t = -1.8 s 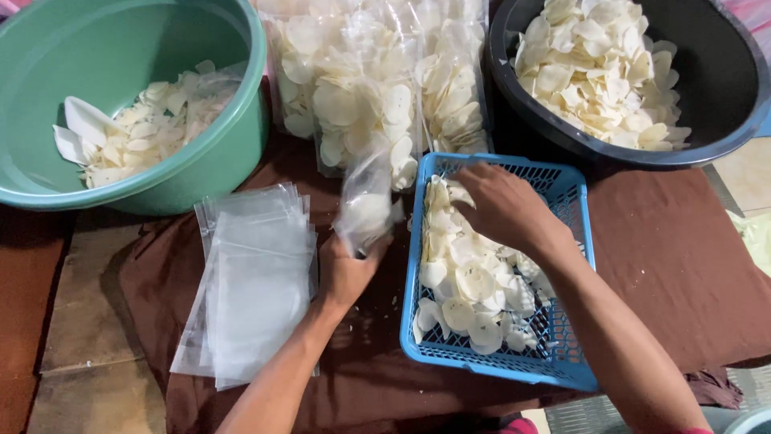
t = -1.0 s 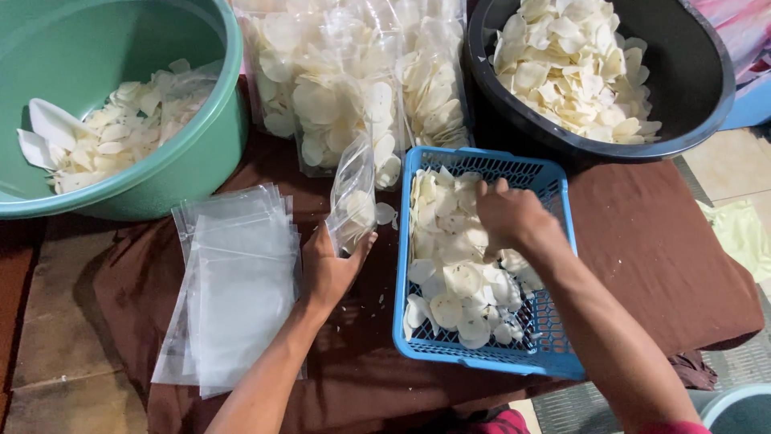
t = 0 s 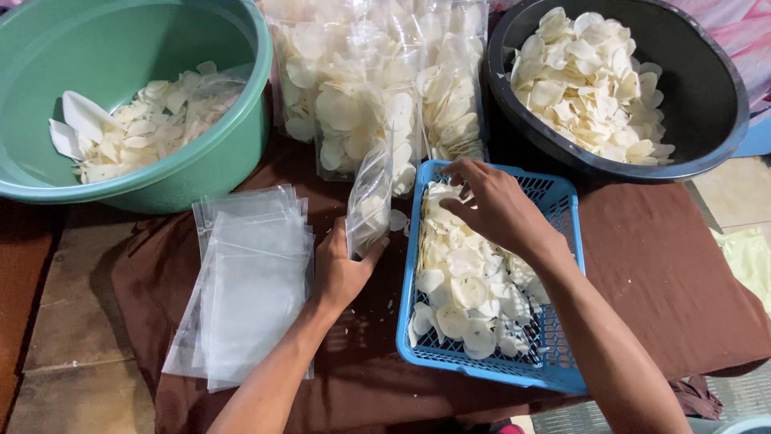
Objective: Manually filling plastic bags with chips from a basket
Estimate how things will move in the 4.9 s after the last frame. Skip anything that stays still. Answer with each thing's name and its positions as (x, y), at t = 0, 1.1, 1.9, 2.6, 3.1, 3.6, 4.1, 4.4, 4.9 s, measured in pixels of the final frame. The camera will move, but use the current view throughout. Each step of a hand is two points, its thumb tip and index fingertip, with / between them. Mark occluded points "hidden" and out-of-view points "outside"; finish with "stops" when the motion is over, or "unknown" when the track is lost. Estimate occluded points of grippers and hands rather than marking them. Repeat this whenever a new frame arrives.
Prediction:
clear plastic bag partly filled with chips: (370, 205) (388, 221) (391, 220) (384, 226) (380, 219) (374, 213) (381, 219) stops
left hand: (387, 242)/(361, 226) (387, 250)/(369, 227) (379, 250)/(360, 219) (387, 244)/(353, 206) stops
right hand: (449, 204)/(448, 174) (434, 197)/(434, 161) (433, 214)/(422, 201) (413, 229)/(413, 191) (455, 189)/(447, 175) (443, 212)/(437, 191) (466, 209)/(457, 198) (455, 234)/(453, 208) (429, 222)/(410, 175)

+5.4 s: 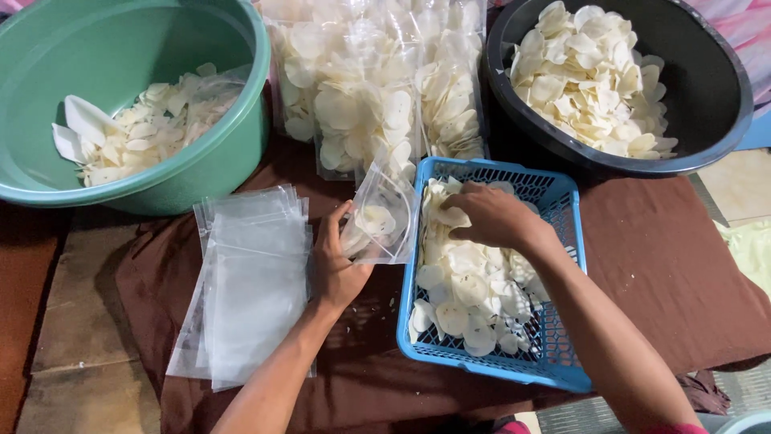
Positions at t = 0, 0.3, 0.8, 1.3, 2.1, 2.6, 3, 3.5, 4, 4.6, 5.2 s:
clear plastic bag partly filled with chips: (379, 217) (381, 218) (385, 225) (352, 206) (362, 201) stops
right hand: (447, 229)/(447, 205) (440, 202)/(443, 203) (422, 207)/(429, 182) (440, 230)/(440, 201) (452, 201)/(458, 173) (453, 199)/(462, 174) (458, 200)/(467, 177) (451, 207)/(461, 182) (447, 209)/(456, 187) (444, 211)/(451, 188) (443, 213)/(450, 190)

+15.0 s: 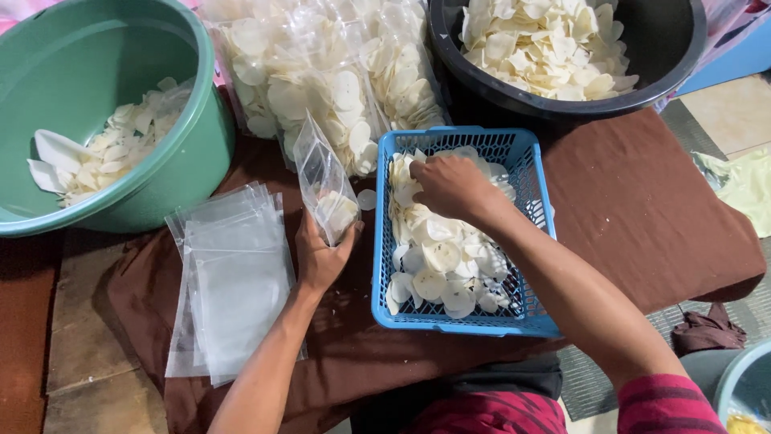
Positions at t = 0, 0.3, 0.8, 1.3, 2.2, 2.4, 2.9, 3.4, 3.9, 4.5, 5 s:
clear plastic bag partly filled with chips: (325, 186) (325, 185) (324, 184) (327, 184) (329, 185) (330, 186) (347, 192) (331, 191) (344, 191) (345, 194) (348, 206)
left hand: (360, 227)/(331, 199) (363, 227)/(330, 200) (362, 227)/(332, 200) (363, 225)/(333, 198) (364, 226)/(333, 196) (367, 227)/(335, 193) (355, 228)/(326, 190) (354, 226)/(316, 192) (355, 228)/(326, 193) stops
right hand: (419, 194)/(419, 175) (418, 189)/(422, 177) (409, 204)/(412, 187) (411, 193)/(416, 184) (414, 185)/(417, 179) (410, 177)/(410, 167) (395, 149)/(399, 114) (394, 154)/(390, 141) (463, 216)/(453, 177) (433, 172)/(444, 170) (431, 185)/(435, 177)

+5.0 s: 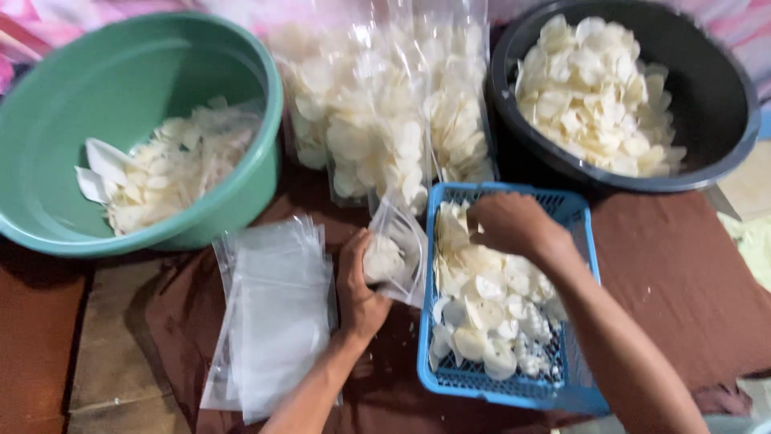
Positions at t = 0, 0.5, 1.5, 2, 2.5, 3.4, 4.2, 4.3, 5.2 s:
clear plastic bag partly filled with chips: (395, 251) (410, 249) (392, 242) (405, 250) (394, 248) (402, 237) (408, 239) stops
round white chip: hidden (468, 208) (384, 255) hidden hidden hidden hidden hidden hidden
left hand: (394, 281)/(375, 237) (400, 276)/(387, 234) (398, 270)/(377, 238) (402, 274)/(380, 236) (406, 270)/(377, 238) (405, 273)/(388, 246) stops
right hand: (476, 237)/(479, 228) (489, 219)/(484, 192) (464, 230)/(452, 222) (462, 223)/(460, 224) (476, 226)/(484, 216) (472, 221)/(501, 209) (488, 207)/(502, 207) (506, 222)/(522, 226) (500, 229)/(502, 221)

